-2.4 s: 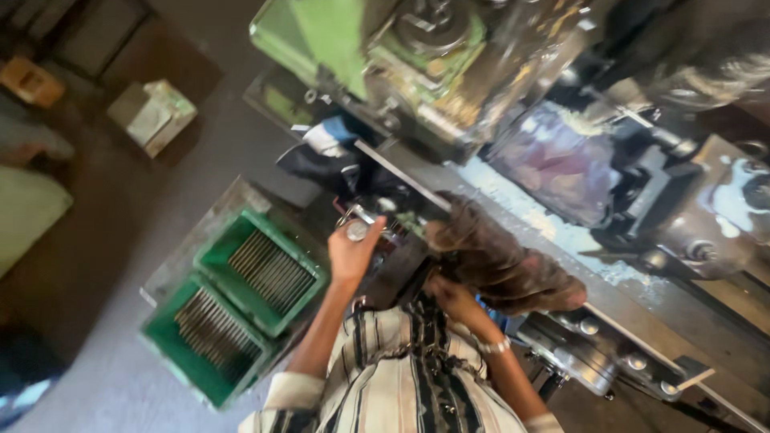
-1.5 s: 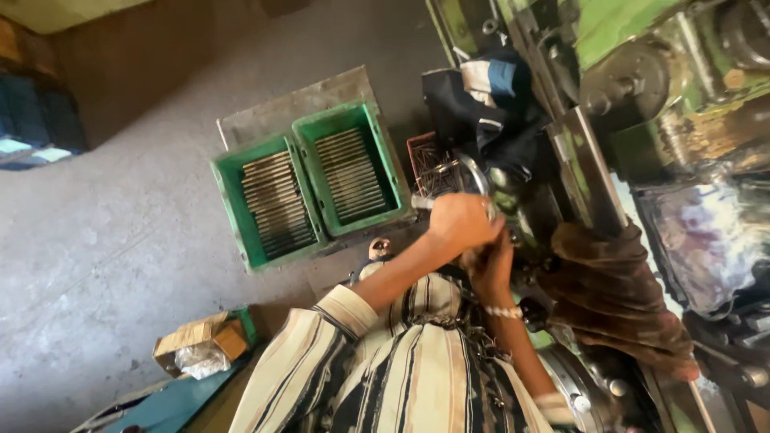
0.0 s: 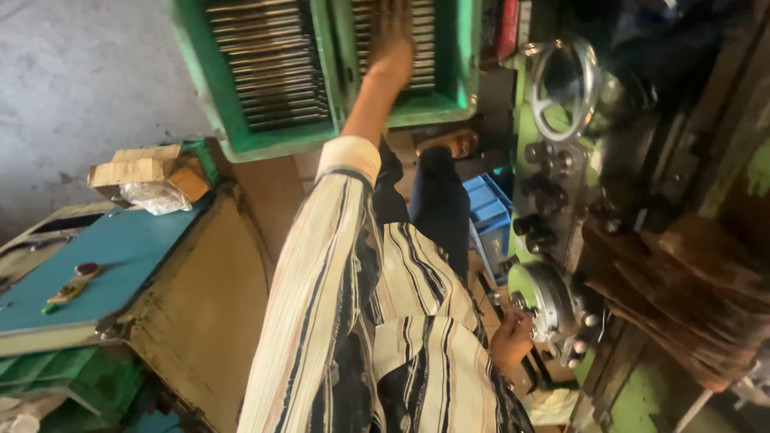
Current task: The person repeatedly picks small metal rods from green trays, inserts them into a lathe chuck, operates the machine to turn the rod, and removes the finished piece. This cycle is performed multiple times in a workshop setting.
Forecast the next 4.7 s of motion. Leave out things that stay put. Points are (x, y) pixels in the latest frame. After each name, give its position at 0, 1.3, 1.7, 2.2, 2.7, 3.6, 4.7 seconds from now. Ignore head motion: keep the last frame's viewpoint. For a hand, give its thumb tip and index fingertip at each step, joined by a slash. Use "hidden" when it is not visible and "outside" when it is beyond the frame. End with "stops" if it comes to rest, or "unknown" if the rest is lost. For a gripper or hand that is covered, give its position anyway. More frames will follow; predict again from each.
small steel rod: hidden (473, 120) (535, 185) (535, 212) (549, 264) (546, 209) (652, 301)
round metal clamp collar: hidden (536, 210) (545, 189) (535, 209) (552, 265) (524, 292) (668, 300)
small metal key wrench: hidden (536, 214) (551, 213) (538, 236) (547, 266) hidden (659, 327)
right hand: (510, 309)/(513, 309) (528, 201)/(530, 200) (555, 218)/(564, 217) (541, 251)/(541, 244) (567, 278)/(536, 277) (528, 259)/(512, 278) (642, 327)/(651, 341)

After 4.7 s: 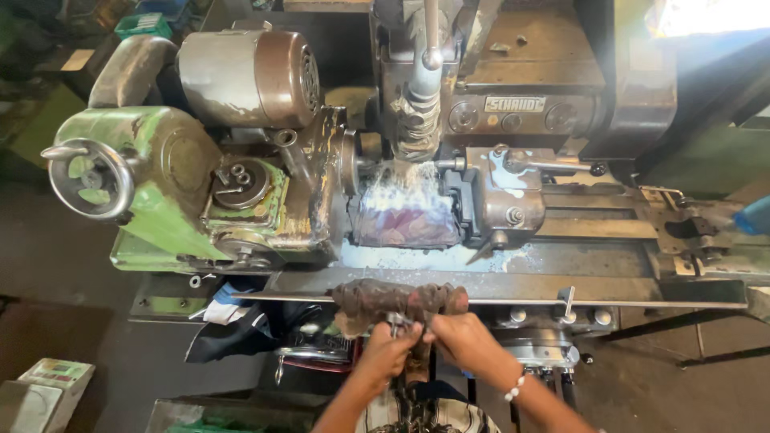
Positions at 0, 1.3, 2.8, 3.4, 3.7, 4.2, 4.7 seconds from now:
small steel rod: (415, 165) (415, 165) (420, 183) (419, 187) (420, 184) (413, 179) (412, 177)
small steel rod: (396, 333) (419, 197) (418, 167) (418, 170) (419, 168) (412, 161) (414, 160)
round metal clamp collar: (396, 321) (397, 185) (393, 172) (393, 173) (394, 170) (385, 169) (383, 168)
round metal clamp collar: (378, 166) (378, 166) (386, 187) (385, 189) (386, 187) (379, 184) (378, 184)
left hand: (418, 326)/(419, 339) (414, 180)/(410, 178) (395, 164)/(391, 164) (394, 165)/(391, 164) (395, 163)/(392, 165) (387, 161)/(387, 163) (387, 163)/(388, 160)
right hand: (424, 335)/(434, 329) (562, 171)/(586, 171) (583, 176)/(596, 173) (583, 174)/(595, 172) (582, 176)/(595, 171) (582, 175)/(596, 171) (586, 175)/(610, 165)

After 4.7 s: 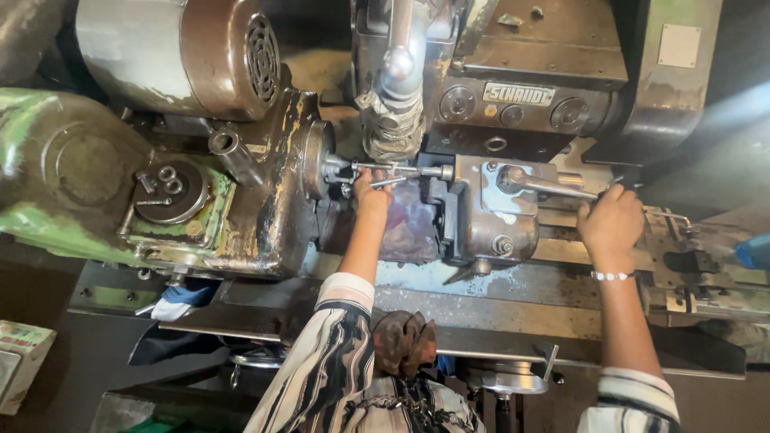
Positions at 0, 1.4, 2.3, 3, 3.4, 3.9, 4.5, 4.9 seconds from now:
small steel rod: (387, 182) (223, 412) outside outside outside outside hidden hidden
small steel rod: (387, 167) (372, 179) stops
round metal clamp collar: (346, 189) (208, 424) outside (266, 418) hidden hidden hidden outside
small metal key wrench: hidden hidden hidden (311, 385) hidden hidden hidden outside
left hand: (360, 161)/(361, 159) (243, 387)/(241, 403) outside outside outside outside outside outside
right hand: (583, 205)/(613, 198) (280, 374)/(273, 390) outside (299, 389)/(308, 383) (418, 412)/(424, 408) (376, 419)/(383, 413) (407, 430)/(415, 421) (378, 432)/(383, 423)

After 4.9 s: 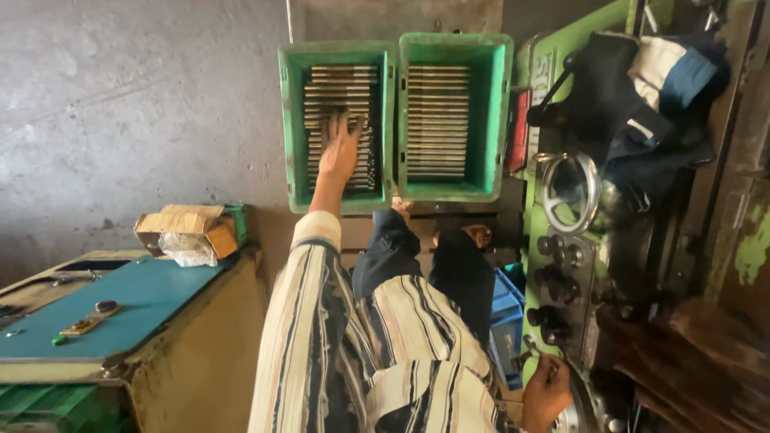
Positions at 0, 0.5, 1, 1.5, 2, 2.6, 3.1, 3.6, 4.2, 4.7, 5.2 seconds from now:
small steel rod: hidden (336, 125) (483, 206) (594, 308) (589, 296) (578, 306) (617, 355) outside outside outside outside
round metal clamp collar: (529, 343) (526, 349) (551, 294) (605, 316) (624, 398) (643, 288) (681, 356) outside outside outside outside
small metal key wrench: (539, 355) (536, 359) (557, 306) (583, 324) hidden hidden (673, 370) (748, 423) outside outside hidden
left hand: (351, 137)/(364, 108) (353, 141)/(356, 130) (478, 201)/(481, 208) (591, 289)/(589, 301) (579, 379)/(603, 357) (622, 269)/(605, 266) (646, 340)/(619, 328) outside outside outside outside
right hand: (544, 350)/(549, 352) (538, 355)/(543, 354) (551, 298)/(557, 295) (583, 322)/(597, 326) (544, 338)/(530, 347) (646, 350)/(643, 342) (656, 378)/(675, 386) outside outside outside outside

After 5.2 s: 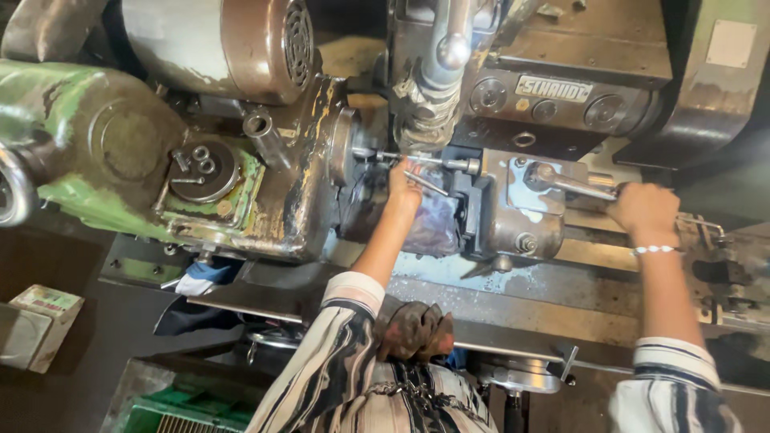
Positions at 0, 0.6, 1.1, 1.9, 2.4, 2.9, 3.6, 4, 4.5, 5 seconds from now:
small steel rod: (419, 159) (420, 188) (417, 177) (421, 178) (412, 166) (412, 167) (354, 206) (223, 366) (221, 419) outside
small steel rod: (426, 183) (409, 177) (410, 168) (414, 168) (407, 160) (405, 158) (411, 161) (411, 161) (411, 161) hidden
round metal clamp collar: (381, 156) (388, 184) (384, 184) (383, 185) (376, 174) (372, 176) (352, 194) (216, 370) (201, 432) outside
round metal clamp collar: (403, 170) (391, 168) (390, 161) (389, 162) (382, 157) (377, 154) (373, 160) (373, 160) hidden hidden
left hand: (409, 147)/(409, 147) (398, 158)/(393, 153) (395, 154)/(390, 153) (396, 160)/(390, 158) (386, 149)/(385, 151) (385, 149)/(388, 151) (367, 206)/(365, 201) (254, 345)/(240, 348) (256, 378)/(257, 386) (251, 410)/(235, 429)
right hand: (601, 203)/(623, 196) (610, 199)/(623, 195) (609, 200)/(622, 196) (607, 199)/(622, 196) (608, 200)/(625, 197) (602, 224)/(618, 226) (565, 357)/(555, 354) (455, 336)/(458, 335) (292, 363)/(287, 378) (285, 379)/(281, 393)

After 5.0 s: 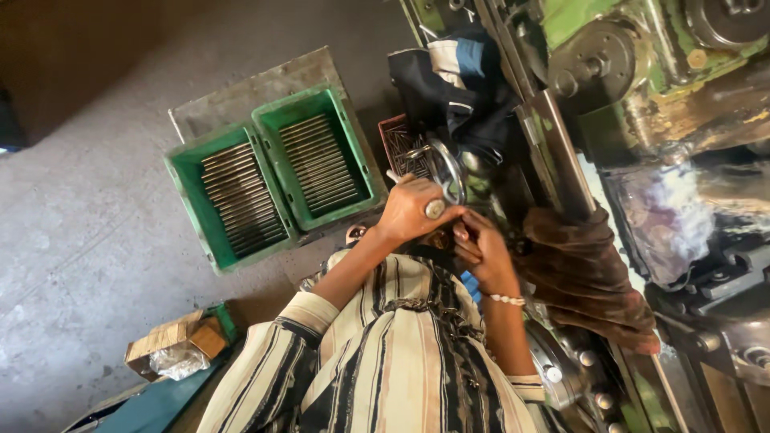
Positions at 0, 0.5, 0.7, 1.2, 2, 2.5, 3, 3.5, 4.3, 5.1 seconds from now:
small steel rod: (396, 178) (359, 209) (381, 235) (336, 151) hidden hidden hidden hidden hidden hidden
small steel rod: hidden hidden hidden hidden hidden (228, 192) (296, 205) (380, 264) (418, 231) (385, 248)
round metal clamp collar: (434, 208) (410, 184) (411, 182) (440, 236) (476, 301) (463, 297) (448, 282) (420, 220) (423, 234) (448, 317)
small metal key wrench: hidden hidden (424, 188) (453, 241) (490, 306) (477, 302) (462, 288) (435, 220) (434, 258) hidden
left hand: (461, 213)/(434, 208) (424, 184)/(414, 193) (401, 174)/(407, 195) (337, 158)/(337, 137) (290, 198)/(283, 181) (255, 191)/(253, 172) (299, 208)/(297, 206) (412, 211)/(424, 217) (415, 228)/(418, 245) (440, 326)/(456, 303)
right hand: (468, 213)/(459, 218) (434, 190)/(427, 207) (415, 186)/(420, 185) (490, 308)/(491, 308) (491, 307)/(496, 307) (477, 299)/(481, 297) (461, 285)/(465, 284) (444, 221)/(446, 219) (433, 263)/(440, 259) (452, 303)/(447, 318)

